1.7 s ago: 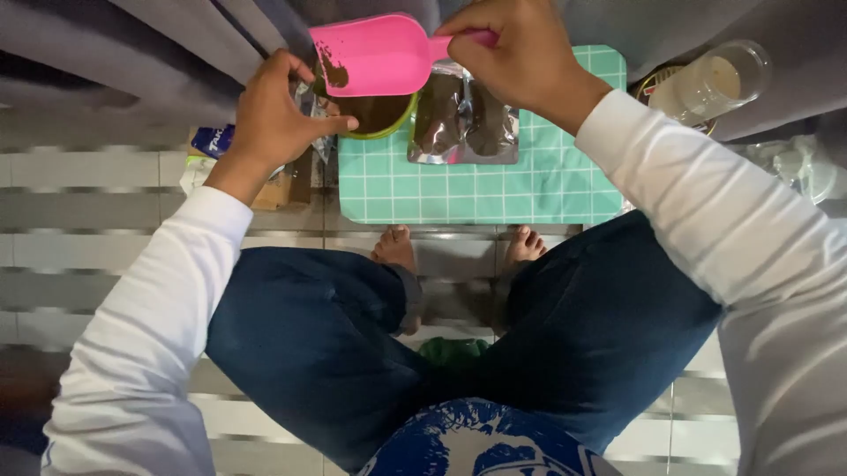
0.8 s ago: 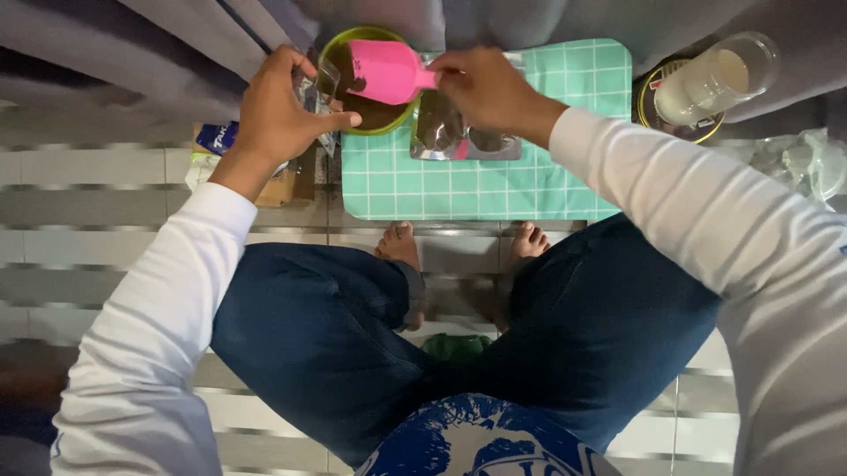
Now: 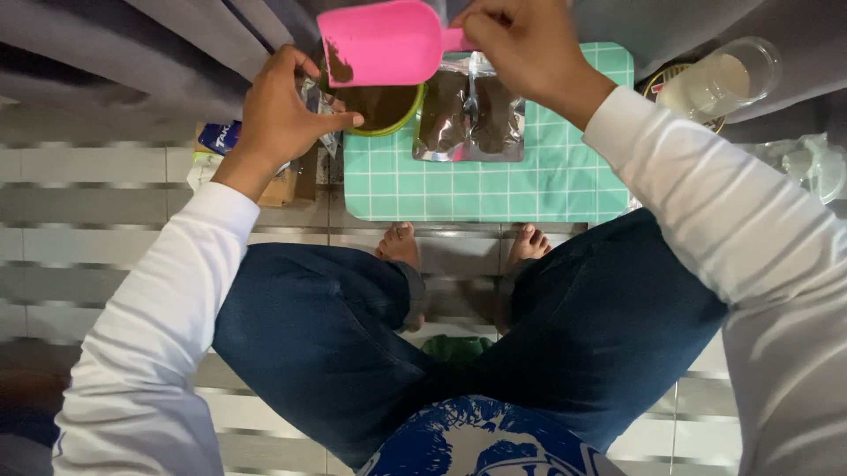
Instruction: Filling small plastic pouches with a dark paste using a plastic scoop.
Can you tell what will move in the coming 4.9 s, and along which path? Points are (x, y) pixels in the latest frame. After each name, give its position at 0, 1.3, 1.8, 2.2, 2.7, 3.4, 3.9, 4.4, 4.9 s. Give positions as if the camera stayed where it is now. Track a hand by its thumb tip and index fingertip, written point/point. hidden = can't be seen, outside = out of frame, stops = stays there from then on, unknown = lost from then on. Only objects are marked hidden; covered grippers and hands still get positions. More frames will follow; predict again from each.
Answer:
pink plastic scoop: (392, 44) (389, 76) (400, 31) (388, 48) (383, 58) (393, 72) (400, 24) (385, 55) (389, 34)
right hand: (468, 21)/(455, 22) (448, 92)/(428, 83) (473, 20)/(460, 24) (462, 37)/(449, 29) (452, 48)/(445, 35) (449, 83)/(434, 79) (484, 12)/(467, 11) (453, 53)/(447, 34) (467, 25)/(452, 20)

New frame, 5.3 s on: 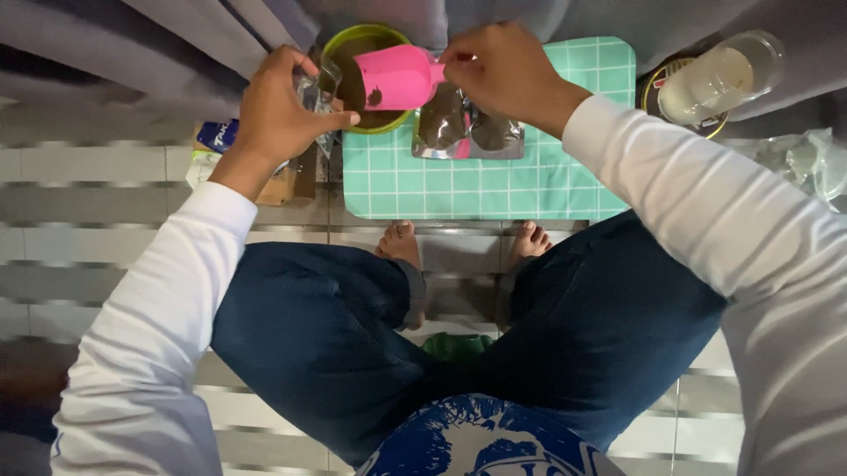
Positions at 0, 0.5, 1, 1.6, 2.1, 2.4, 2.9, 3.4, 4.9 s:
pink plastic scoop: (401, 77) (403, 44) (388, 48) (382, 50) (406, 65) (395, 87) (413, 31) (394, 47) (403, 42)
left hand: (346, 121)/(310, 78) (347, 120)/(310, 75) (349, 122)/(310, 79) (352, 125)/(312, 76) (351, 126)/(315, 54) (351, 129)/(323, 57) (350, 127)/(324, 61) (356, 131)/(325, 63) (353, 145)/(335, 56)
right hand: (455, 69)/(448, 63) (471, 32)/(464, 47) (462, 35)/(449, 24) (455, 37)/(443, 25) (460, 58)/(457, 45) (446, 81)/(439, 72) (492, 15)/(488, 25) (468, 29)/(457, 23) (452, 61)/(446, 43)

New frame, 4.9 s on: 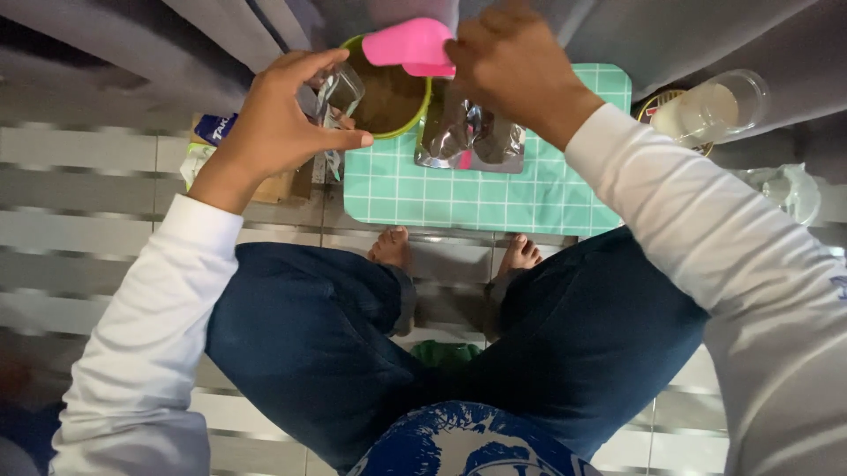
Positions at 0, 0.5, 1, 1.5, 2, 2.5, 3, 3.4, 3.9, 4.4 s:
pink plastic scoop: (414, 45) (400, 96) (419, 69) (414, 83) (427, 66) (430, 69) (409, 92) (432, 48) (406, 66) (386, 84)
clear and silver plastic pouch: (336, 102) (340, 107) (330, 120) (328, 117) (327, 120) (326, 120) (323, 115) (322, 112) (315, 113) (310, 116)
left hand: (360, 147)/(346, 56) (367, 147)/(346, 54) (359, 160)/(335, 68) (361, 159)/(325, 82) (356, 165)/(322, 85) (356, 165)/(324, 88) (356, 161)/(318, 84) (355, 158)/(316, 83) stops
right hand: (462, 67)/(458, 49) (428, 101)/(448, 94) (463, 68)/(462, 55) (467, 79)/(459, 78) (496, 61)/(482, 60) (499, 60)/(489, 58) (466, 98)/(455, 91) (508, 44)/(492, 43) (497, 56)/(471, 50) (463, 79)/(450, 66)

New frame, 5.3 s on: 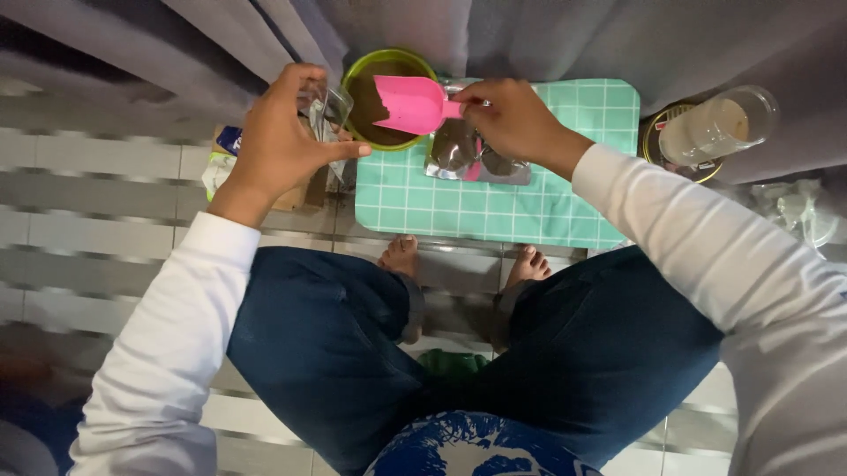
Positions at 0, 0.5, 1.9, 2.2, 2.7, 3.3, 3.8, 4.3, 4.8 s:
pink plastic scoop: (414, 104) (435, 51) (408, 108) (421, 84) (412, 52) (397, 83) (419, 111) (428, 64) (403, 79)
right hand: (473, 113)/(458, 103) (523, 51)/(504, 49) (463, 119)/(448, 106) (483, 90)/(471, 88) (505, 57)/(484, 49) (473, 81)/(461, 68) (470, 111)/(465, 103) (503, 65)/(487, 64) (486, 81)/(472, 67)

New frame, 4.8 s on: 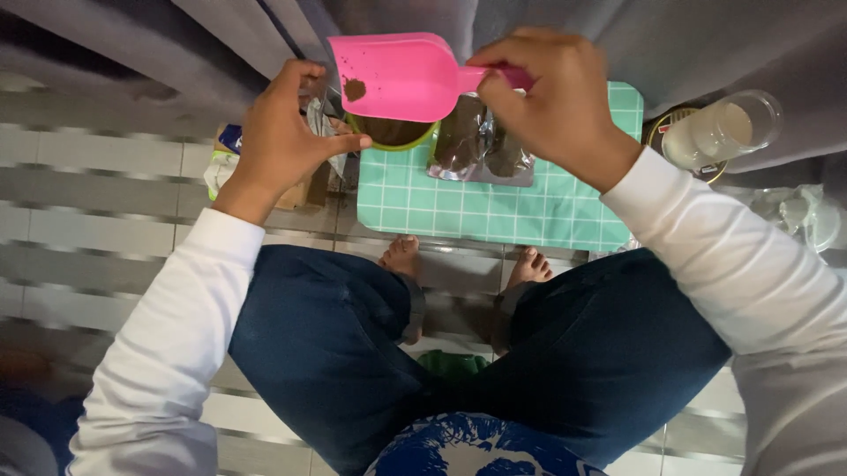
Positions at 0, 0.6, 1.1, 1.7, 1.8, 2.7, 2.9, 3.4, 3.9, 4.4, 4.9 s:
pink plastic scoop: (406, 77) (418, 48) (419, 100) (438, 51) (426, 57) (434, 58) (420, 101) (438, 42) (396, 67) (418, 45) (418, 106)
right hand: (490, 80)/(476, 66) (510, 54)/(490, 42) (473, 110)/(461, 100) (524, 51)/(507, 44) (513, 59)/(496, 49) (505, 67)/(492, 61) (477, 103)/(467, 90) (516, 43)/(498, 40) (483, 75)/(467, 53) (513, 45)/(490, 35) (467, 110)/(456, 94)

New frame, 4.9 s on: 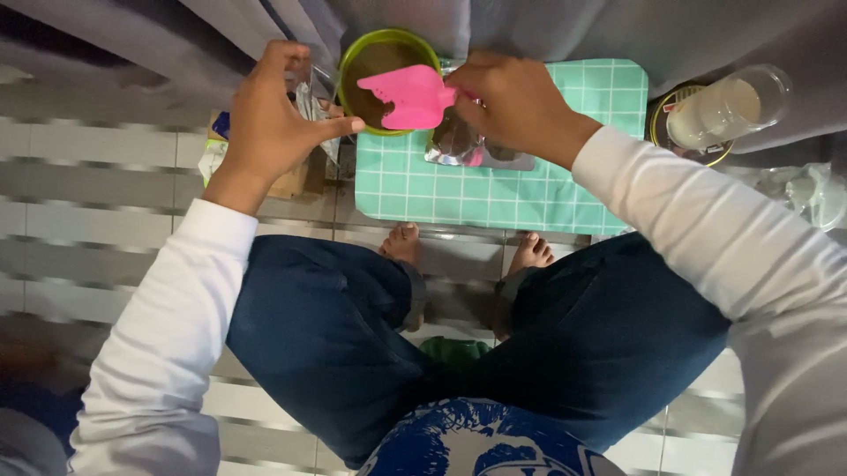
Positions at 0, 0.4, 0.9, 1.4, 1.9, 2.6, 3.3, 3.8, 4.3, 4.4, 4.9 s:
pink plastic scoop: (412, 97) (420, 48) (388, 62) (389, 65) (421, 83) (419, 68) (383, 83) (435, 70) (424, 78) (424, 71) (405, 51)
left hand: (356, 130)/(306, 59) (357, 134)/(307, 62) (358, 139)/(309, 64) (356, 146)/(311, 71) (356, 148)/(310, 72) (357, 149)/(309, 73) (362, 145)/(316, 74) (360, 140)/(313, 67) stops
right hand: (460, 100)/(449, 83) (498, 51)/(482, 45) (470, 68)/(456, 50) (472, 76)/(458, 57) (478, 96)/(469, 85) (491, 74)/(476, 73) (462, 99)/(447, 71) (496, 76)/(486, 67) (483, 87)/(474, 80) (488, 75)/(477, 73) (493, 49)/(475, 40)

